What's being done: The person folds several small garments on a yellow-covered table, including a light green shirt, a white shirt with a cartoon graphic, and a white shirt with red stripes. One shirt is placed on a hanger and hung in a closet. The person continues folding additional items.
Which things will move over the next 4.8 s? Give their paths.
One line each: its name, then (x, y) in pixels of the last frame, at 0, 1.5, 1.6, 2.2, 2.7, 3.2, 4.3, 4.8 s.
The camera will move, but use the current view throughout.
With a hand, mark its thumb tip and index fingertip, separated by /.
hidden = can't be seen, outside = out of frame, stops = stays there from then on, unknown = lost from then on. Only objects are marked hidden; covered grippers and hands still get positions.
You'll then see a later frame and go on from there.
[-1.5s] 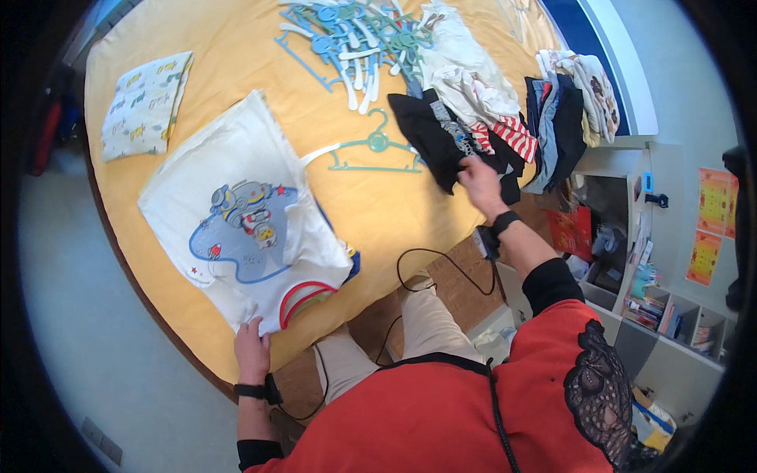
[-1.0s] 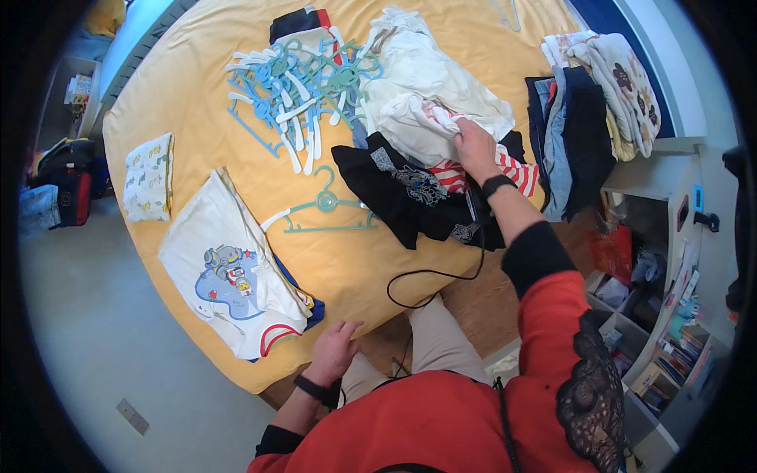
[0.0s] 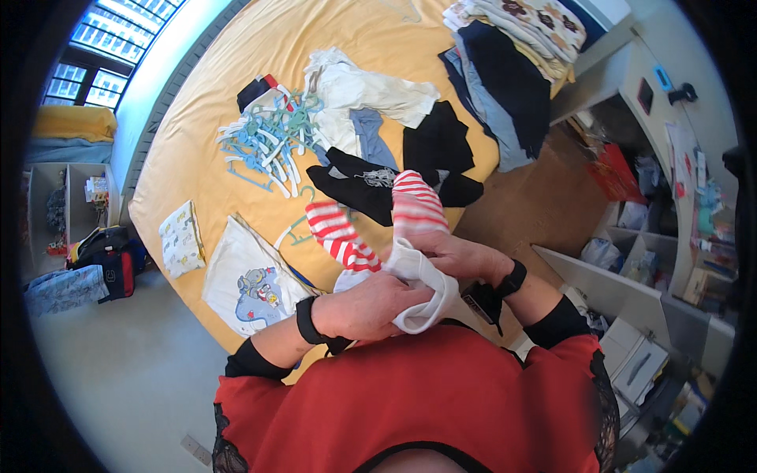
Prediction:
white shirt with red striped sleeves: (396, 258) outside outside (620, 418) (578, 324) (454, 251) (362, 257) (390, 224)
green hanger with white tips: (303, 220) (303, 220) (303, 220) (303, 220) (303, 220) (303, 220) (315, 213) (362, 71)
left hand: (412, 325)/(430, 303) (609, 421)/(623, 411) (605, 427)/(612, 422) (616, 352)/(618, 356) (552, 280)/(561, 272) (406, 252)/(408, 246) (386, 320)/(388, 313) (353, 246)/(358, 234)
right hand: (413, 269)/(390, 252) (640, 458)/(643, 457) (642, 457)/(643, 457) (614, 452)/(624, 447) (582, 360)/(584, 360) (536, 226)/(534, 224) (344, 206)/(345, 204) (394, 115)/(384, 125)

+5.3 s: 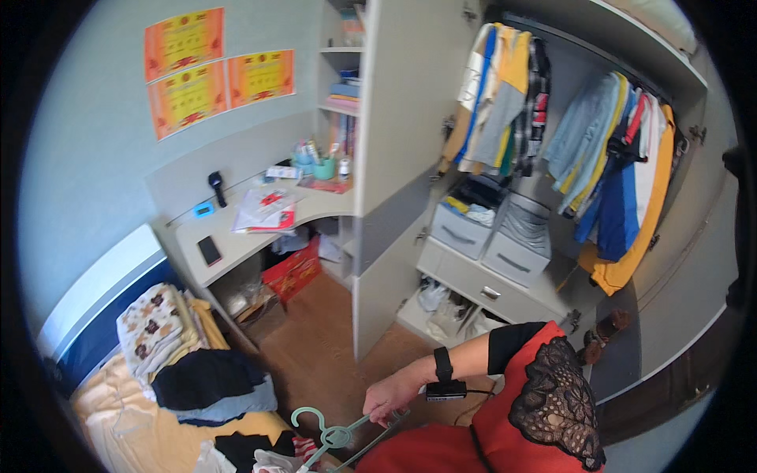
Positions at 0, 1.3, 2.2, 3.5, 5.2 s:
white shirt with red striped sleeves: (282, 459) (366, 398) (430, 343) (477, 331) (493, 281)
green hanger with white tips: (338, 440) (426, 374) (487, 316) (501, 298) (514, 202)
left hand: outside/(278, 472) (359, 365)/(362, 364) (428, 287)/(426, 283) (495, 273)/(491, 280) (466, 202)/(462, 189)
right hand: (371, 424)/(386, 425) (485, 382)/(482, 393) (530, 355)/(531, 365) (500, 338)/(492, 347) (548, 221)/(544, 196)

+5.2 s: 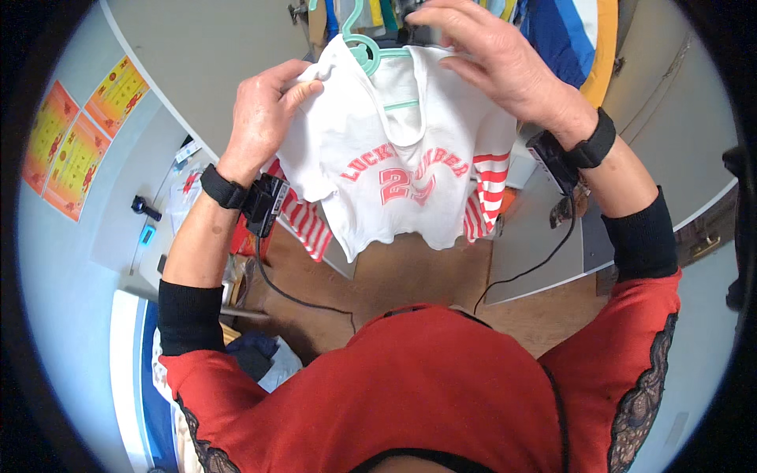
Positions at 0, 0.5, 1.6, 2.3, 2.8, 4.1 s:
white shirt with red striped sleeves: (396, 166) (383, 133) (456, 108) (524, 86) (505, 96) (356, 70)
green hanger with white tips: (364, 57) (396, 43) outside outside outside hidden
black and white plaid shirt: outside outside (356, 24) (370, 50) (390, 14) (381, 62)
left hand: (319, 84)/(313, 72) (342, 54)/(344, 46) outside outside (411, 2)/(426, 8) (399, 121)/(373, 97)
right hand: (443, 60)/(415, 30) (482, 66)/(502, 70) (563, 27)/(576, 30) (659, 63)/(676, 57) (570, 6)/outside outside

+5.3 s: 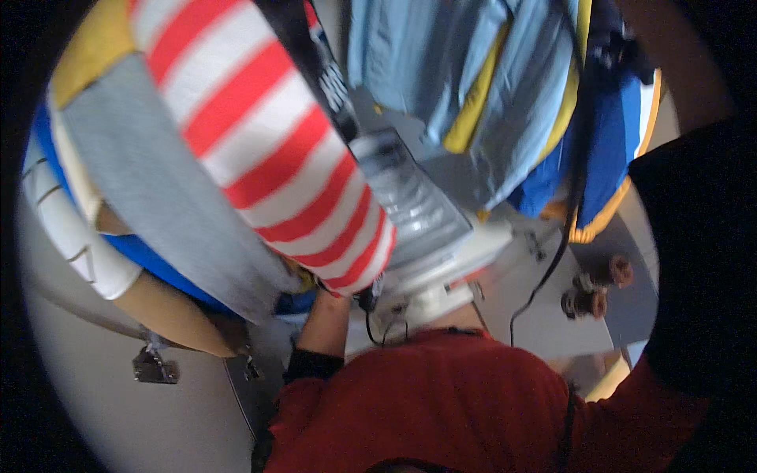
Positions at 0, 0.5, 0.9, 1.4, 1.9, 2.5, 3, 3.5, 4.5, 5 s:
white shirt with red striped sleeves: (272, 148) (314, 162) hidden hidden hidden hidden hidden hidden hidden hidden
left hand: (331, 208)/(322, 197) (344, 226)/(340, 215) (528, 225)/(527, 225) (641, 398)/(638, 403) (620, 460)/(614, 464) outside outside outside outside outside

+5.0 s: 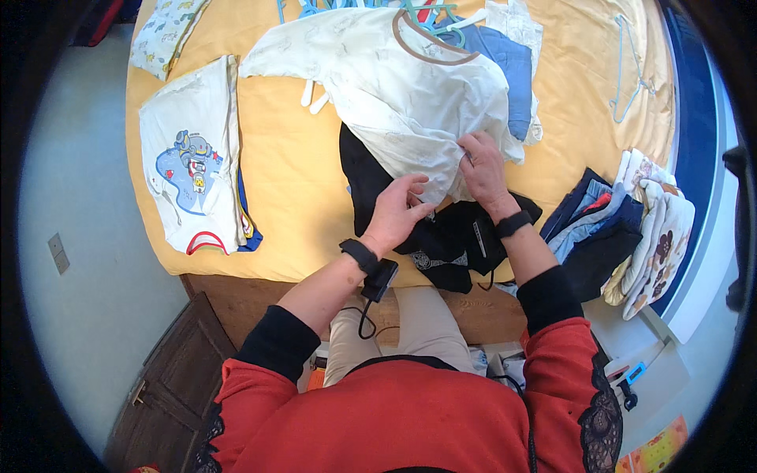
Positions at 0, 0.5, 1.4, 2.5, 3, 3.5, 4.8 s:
cream long-sleeve shirt with brown collar: (402, 95) (395, 84) (326, 271) (265, 338) (255, 356) (245, 370) (414, 323)
left hand: (431, 207)/(424, 182) (374, 148)/(373, 147) (319, 221)/(320, 203) (264, 334)/(269, 315) (259, 350)/(263, 332) (224, 366)/(222, 345) (372, 448)/(384, 416)
right hand: (463, 154)/(460, 144) (433, 142)/(440, 134) (341, 420)/(326, 405) (305, 414)/(307, 398) (308, 445)/(326, 439) outside/(360, 468) (566, 156)/(572, 152)

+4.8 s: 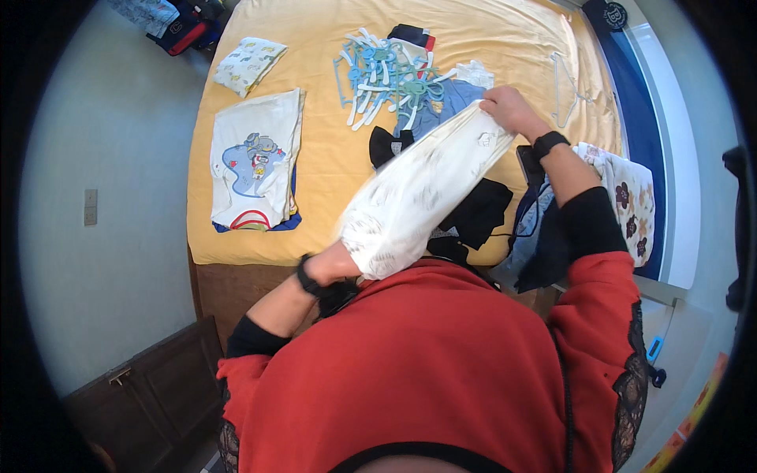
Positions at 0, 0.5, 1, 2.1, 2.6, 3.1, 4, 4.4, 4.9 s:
cream long-sleeve shirt with brown collar: (420, 189) (389, 146) (398, 165) (262, 264) (271, 201) (263, 218) (308, 231) (351, 191) (354, 116)
left hand: (396, 236)/(405, 202) (214, 157)/(214, 149) (356, 155)/(371, 139) (303, 155)/(317, 145) (293, 146)/(307, 142) (270, 155)/(285, 156) (343, 220)/(347, 197) (233, 207)/(240, 195) (154, 173)/(149, 165)
right hand: (484, 105)/(490, 107) (486, 132)/(482, 133) (361, 113)/(359, 107) (224, 417)/(226, 405) (281, 209)/(275, 185) (301, 245)/(305, 245) (344, 216)/(357, 204) (493, 133)/(492, 136) (600, 96)/(597, 84)

